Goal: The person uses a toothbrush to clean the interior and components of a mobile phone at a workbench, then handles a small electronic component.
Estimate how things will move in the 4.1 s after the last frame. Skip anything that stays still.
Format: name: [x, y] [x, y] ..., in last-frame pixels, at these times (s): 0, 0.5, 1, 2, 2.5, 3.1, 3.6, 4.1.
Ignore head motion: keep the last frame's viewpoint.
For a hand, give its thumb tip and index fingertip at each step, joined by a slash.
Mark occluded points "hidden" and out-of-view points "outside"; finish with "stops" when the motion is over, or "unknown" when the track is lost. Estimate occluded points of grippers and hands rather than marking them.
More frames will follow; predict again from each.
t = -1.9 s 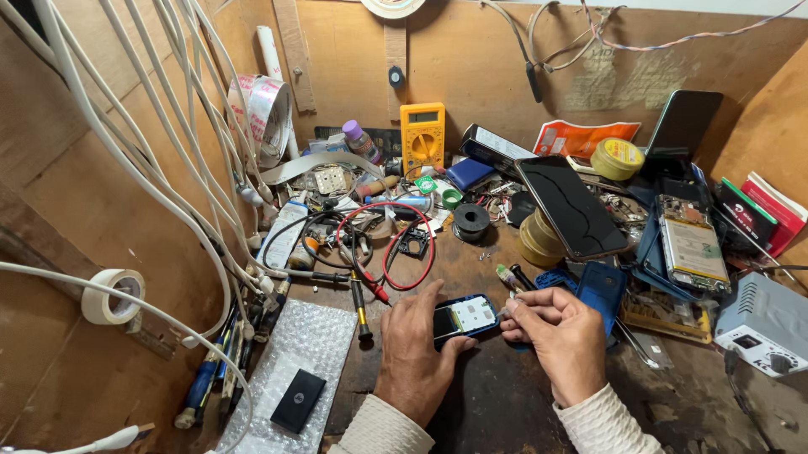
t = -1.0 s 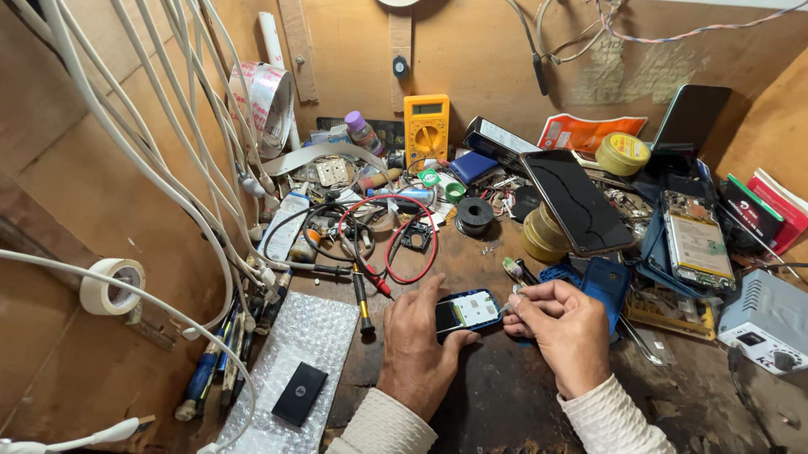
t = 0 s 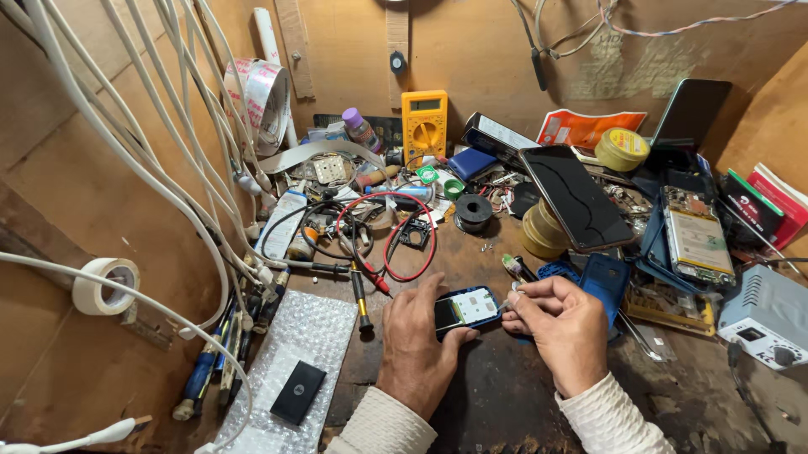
tiny thin metal piece: [506, 301] [506, 303] [518, 318] hidden hidden [499, 304] stops
right hand: [514, 293]/[516, 293] [513, 295]/[515, 292] [531, 312]/[527, 299] [509, 301]/[508, 298] stops

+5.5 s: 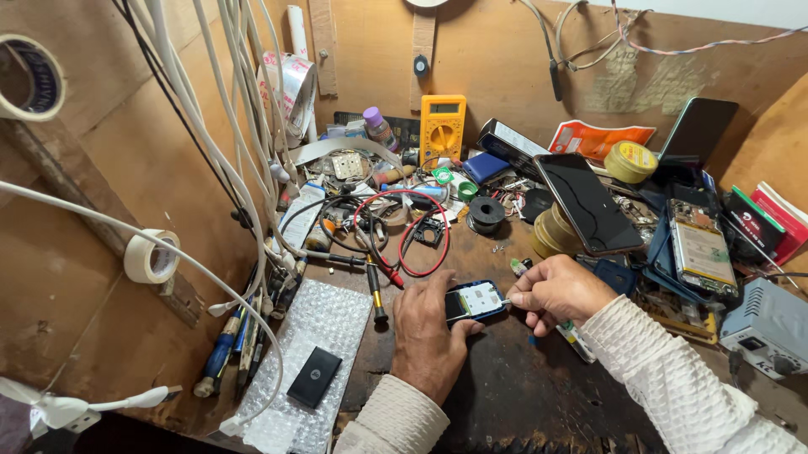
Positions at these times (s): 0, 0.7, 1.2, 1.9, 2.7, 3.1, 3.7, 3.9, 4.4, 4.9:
small blue phone with exposed white keypad board: [473, 301] [472, 301] [472, 303] [467, 299] [460, 292] stops
tiny thin metal piece: [506, 301] [507, 300] [506, 300] [508, 292] [493, 282] [493, 288] [495, 288] [496, 288] hidden hidden
left hand: [474, 326]/[449, 274] [473, 326]/[448, 273] [473, 327]/[450, 275] [471, 323]/[443, 269] [463, 317]/[434, 265] stops
right hand: [514, 297]/[515, 304] [514, 296]/[515, 302] [514, 297]/[514, 301] [514, 288]/[512, 290] [495, 278]/[497, 283] [494, 280]/[500, 286] [501, 283]/[504, 291] [500, 280]/[501, 291] [490, 285]/[495, 292] [485, 280]/[490, 290]

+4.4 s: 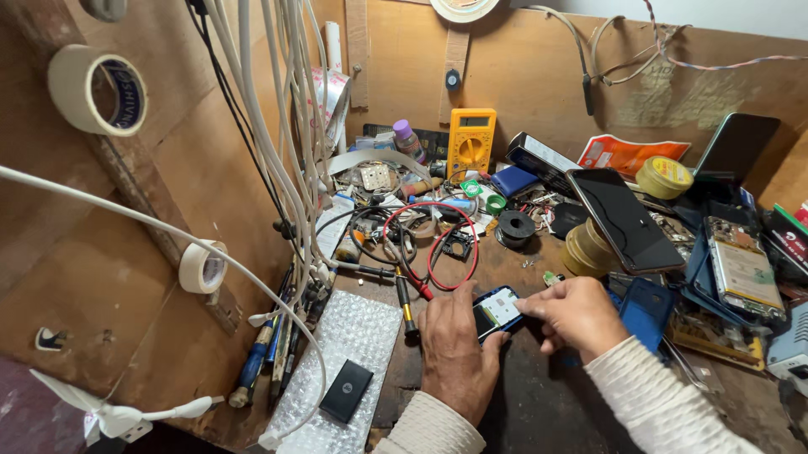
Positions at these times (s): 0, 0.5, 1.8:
right hand: [522, 304]/[527, 312] [517, 299]/[522, 309] [514, 300]/[537, 280]

